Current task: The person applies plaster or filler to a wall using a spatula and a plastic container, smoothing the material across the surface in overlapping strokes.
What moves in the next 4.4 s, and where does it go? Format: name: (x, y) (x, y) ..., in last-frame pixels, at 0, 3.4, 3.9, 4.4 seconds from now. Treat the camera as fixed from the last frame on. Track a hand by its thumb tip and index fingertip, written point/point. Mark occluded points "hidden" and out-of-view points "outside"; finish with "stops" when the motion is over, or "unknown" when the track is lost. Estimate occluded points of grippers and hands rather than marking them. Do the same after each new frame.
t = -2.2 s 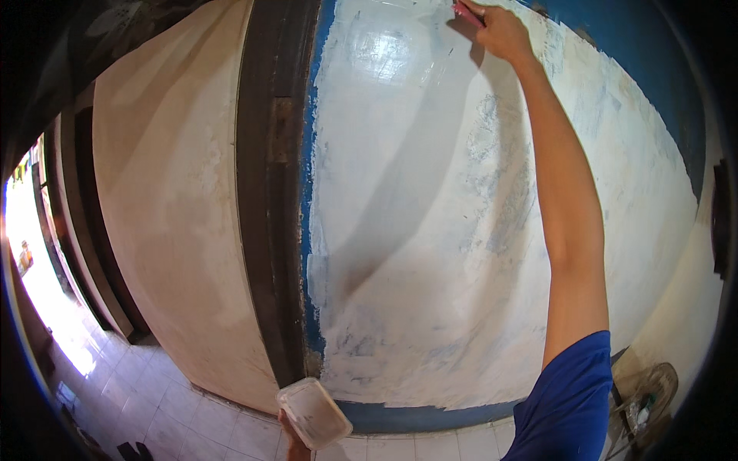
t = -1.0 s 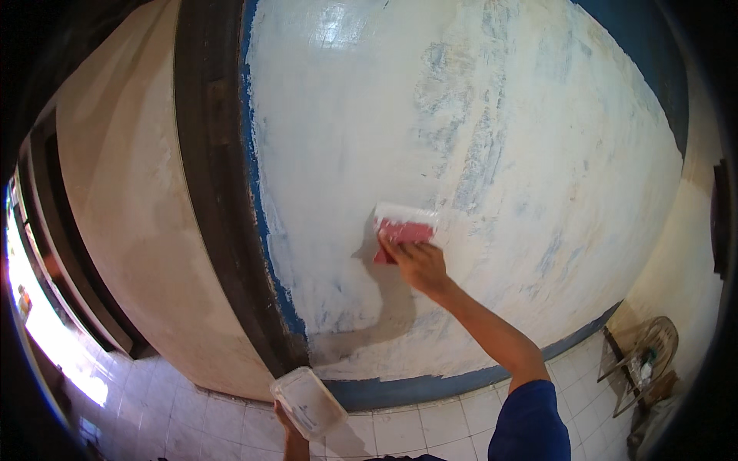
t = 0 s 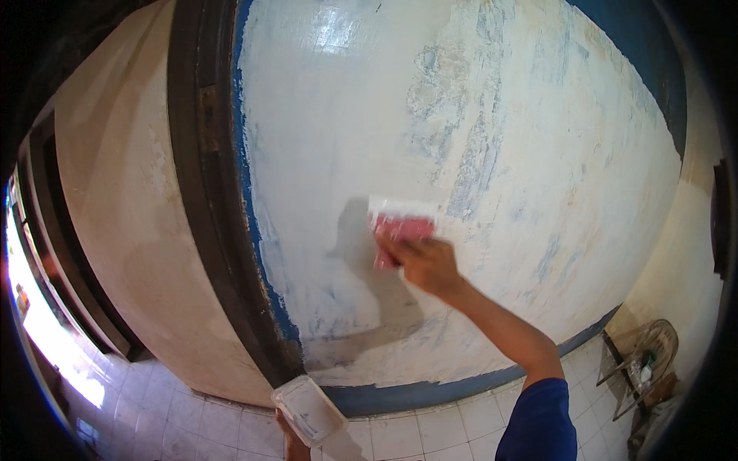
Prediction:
red plastic spatula: (401, 229) (432, 147) (398, 156) (347, 330)
right hand: (404, 248)/(383, 227) (427, 183)/(406, 158) (392, 189)/(370, 164) (346, 344)/(330, 332)

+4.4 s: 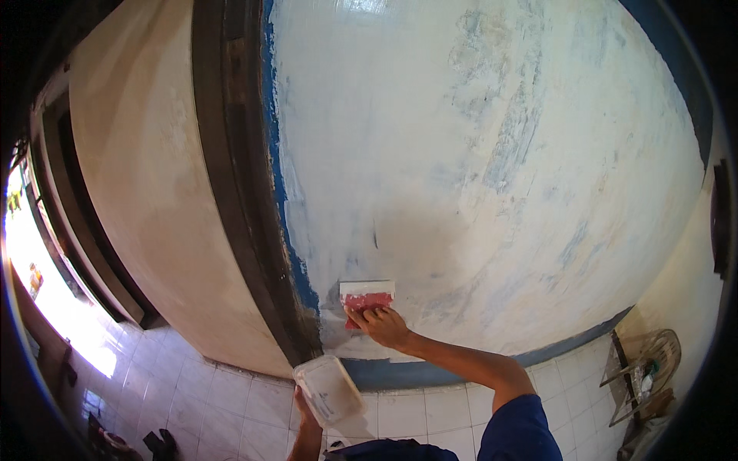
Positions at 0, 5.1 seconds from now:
red plastic spatula: (367, 301) (360, 235)
right hand: (365, 316)/(349, 302) (369, 256)/(344, 232)

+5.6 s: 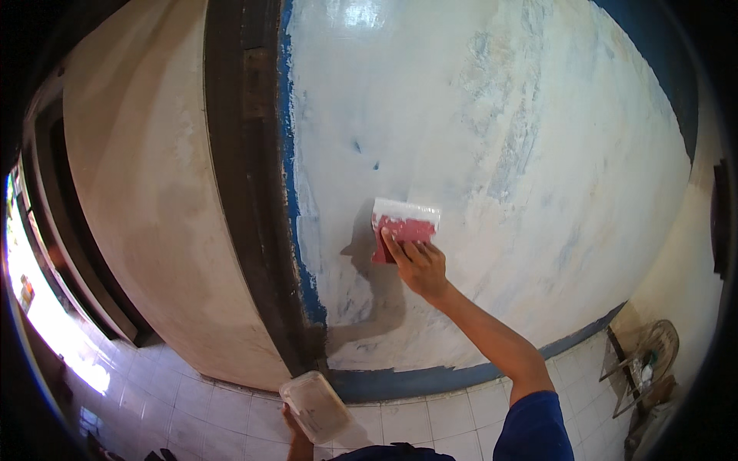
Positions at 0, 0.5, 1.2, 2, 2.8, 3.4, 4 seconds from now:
red plastic spatula: (405, 228) (430, 200) (446, 190) (500, 129) (459, 199) (431, 229) (389, 295)
translucent plastic plaster container: (315, 407) (314, 405) (313, 402) (322, 397) (329, 396) stops
right hand: (404, 253)/(387, 232) (424, 229)/(413, 199) (443, 223)/(431, 192) (488, 153)/(491, 117) (450, 227)/(442, 195) (433, 245)/(421, 219) (386, 309)/(371, 295)

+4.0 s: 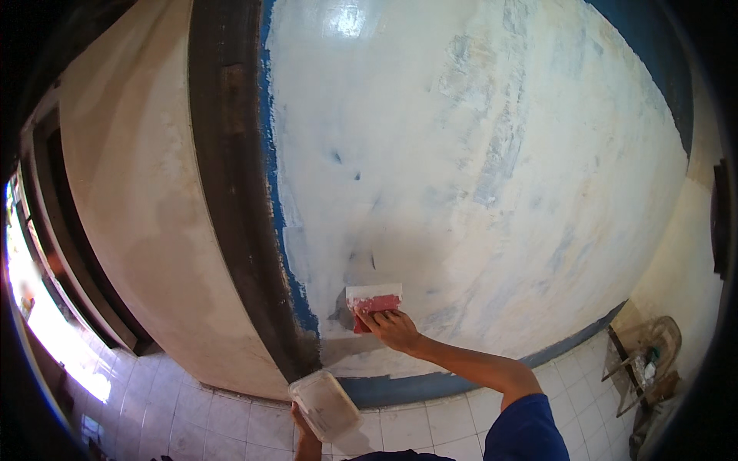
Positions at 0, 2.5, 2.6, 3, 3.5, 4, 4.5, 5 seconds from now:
red plastic spatula: (375, 304) (371, 149) (360, 232) (358, 218) (370, 168) (352, 261) (335, 240) (350, 250)
right hand: (373, 318)/(357, 305) (373, 179)/(347, 150) (361, 252)/(339, 231) (358, 246)/(336, 223) (374, 198)/(348, 167) (356, 278)/(331, 261) (343, 259)/(314, 242) (355, 267)/(330, 251)

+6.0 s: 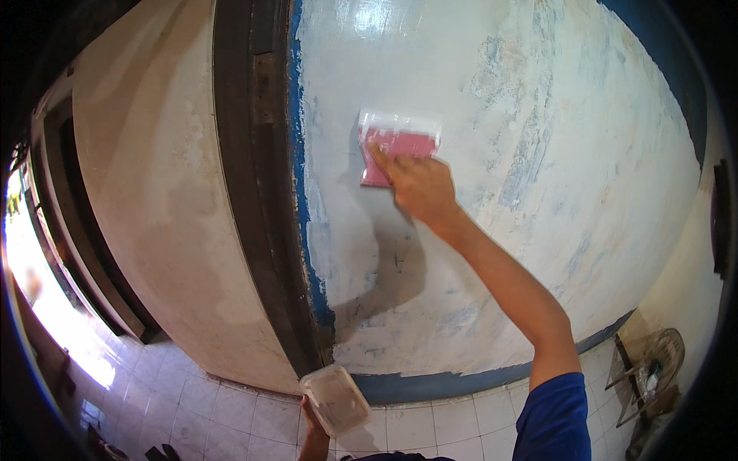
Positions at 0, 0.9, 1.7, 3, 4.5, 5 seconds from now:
red plastic spatula: (398, 145) (394, 252) (389, 177) (382, 95) (377, 228) (387, 301)
right hand: (396, 181)/(370, 152) (396, 271)/(374, 254) (402, 204)/(375, 179) (398, 123)/(366, 85) (380, 251)/(355, 228) (388, 316)/(372, 302)

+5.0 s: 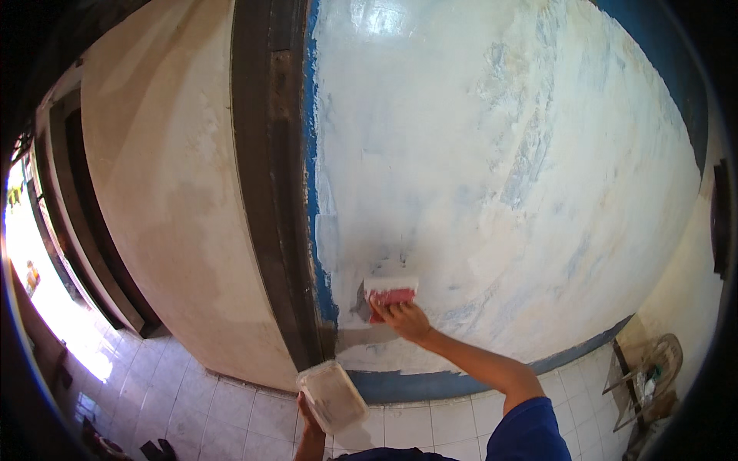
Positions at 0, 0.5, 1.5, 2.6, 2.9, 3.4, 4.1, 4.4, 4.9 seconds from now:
red plastic spatula: (391, 296) (407, 267) (403, 273) (368, 310) (412, 238) (393, 327) (387, 380) (398, 379) (405, 331)
translucent plastic plaster container: (332, 396) (335, 397) (329, 398) (329, 395) (331, 396) (335, 396) (362, 390) (371, 395) (330, 406)
left hand: (299, 394)/(317, 380) (299, 393)/(316, 380) (295, 391)/(315, 378) (294, 391)/(314, 378) (297, 392)/(315, 379) (301, 390)/(324, 377) (328, 392)/(357, 377) (344, 396)/(363, 385) (302, 401)/(319, 388)
right hand: (392, 311)/(377, 296) (404, 284)/(390, 267) (402, 295)/(386, 277) (366, 325)/(349, 310) (405, 269)/(392, 247) (396, 345)/(385, 332) (389, 390)/(393, 391) (398, 385)/(403, 385) (410, 337)/(410, 340)

